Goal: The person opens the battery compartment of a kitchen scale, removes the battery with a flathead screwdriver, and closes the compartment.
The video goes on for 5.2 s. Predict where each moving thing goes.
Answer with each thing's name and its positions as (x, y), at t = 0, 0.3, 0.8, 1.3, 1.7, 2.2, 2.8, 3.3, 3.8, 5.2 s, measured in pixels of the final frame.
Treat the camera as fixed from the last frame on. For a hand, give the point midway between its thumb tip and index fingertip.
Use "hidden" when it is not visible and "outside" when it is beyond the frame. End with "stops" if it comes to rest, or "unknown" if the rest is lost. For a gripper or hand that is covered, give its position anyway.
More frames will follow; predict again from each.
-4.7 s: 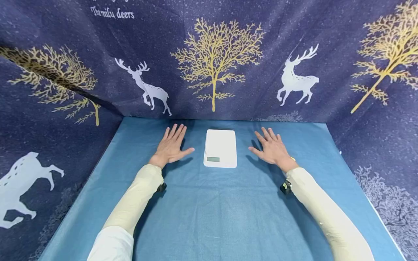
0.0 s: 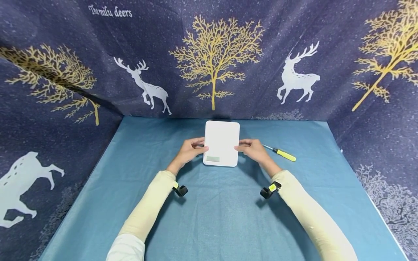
white kitchen scale: (221, 144) (224, 144) (224, 140) (223, 137) (224, 140) (223, 149) (222, 149) (223, 150) stops
left hand: (207, 143) (208, 144) (207, 142) (206, 140) (206, 142) (205, 149) (206, 151) (206, 151) (206, 152) (204, 136)
right hand: (235, 144) (238, 145) (238, 145) (238, 142) (239, 147) (238, 152) (239, 151) (239, 152) (239, 151) (242, 165)

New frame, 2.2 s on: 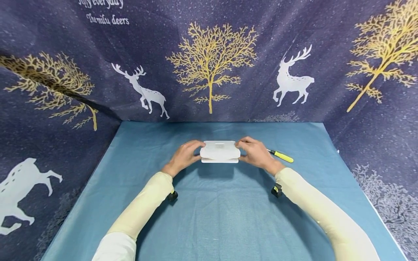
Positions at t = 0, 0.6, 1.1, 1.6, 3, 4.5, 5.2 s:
left hand: (203, 152) (204, 153) (204, 154) (204, 155) (202, 139) (205, 137) (197, 150)
right hand: (235, 154) (236, 154) (237, 154) (236, 153) (240, 167) (237, 169) (245, 148)

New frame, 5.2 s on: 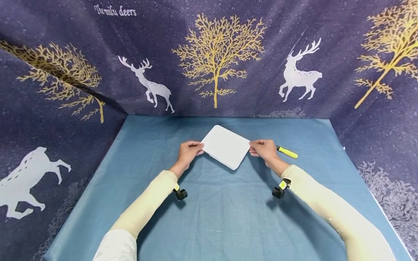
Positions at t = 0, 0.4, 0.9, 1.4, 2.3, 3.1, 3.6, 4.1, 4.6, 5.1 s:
left hand: (202, 144) (204, 153) (205, 156) (205, 156) (205, 148) stops
right hand: (249, 143) (246, 133) (244, 135) (245, 136) (236, 141) (226, 153) stops

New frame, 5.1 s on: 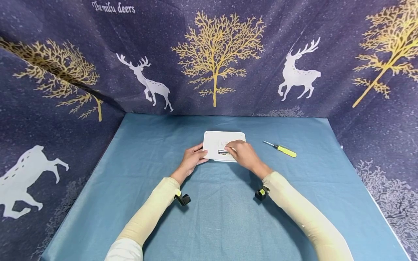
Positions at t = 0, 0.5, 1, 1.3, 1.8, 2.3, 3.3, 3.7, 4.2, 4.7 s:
small white battery cover: (223, 147) (229, 141) (255, 140) (264, 147) (266, 150) stops
right hand: (224, 150) (232, 140) (258, 138) (267, 144) (269, 148) (271, 149) (288, 146) (286, 151) (287, 152) (289, 144)

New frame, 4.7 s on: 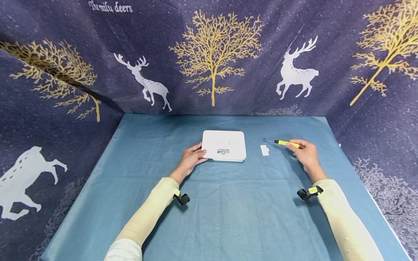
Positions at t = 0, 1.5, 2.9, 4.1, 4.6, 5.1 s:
yellow-handled flathead screwdriver: (281, 143) (258, 137) (241, 142) (246, 144) (248, 146) (248, 148)
right hand: (288, 143) (262, 132) (241, 138) (250, 140) (252, 142) (252, 145)

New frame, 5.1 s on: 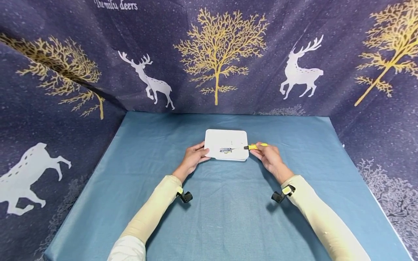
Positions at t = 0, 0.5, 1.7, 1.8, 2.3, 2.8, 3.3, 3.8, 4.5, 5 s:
yellow-handled flathead screwdriver: (251, 147) (252, 147) (247, 143) (246, 143) (243, 143) (242, 143) (247, 145) (250, 146) stops
right hand: (255, 144) (257, 144) (250, 138) (249, 138) (244, 138) (242, 139) (250, 139) (254, 141) (256, 144) (255, 146)

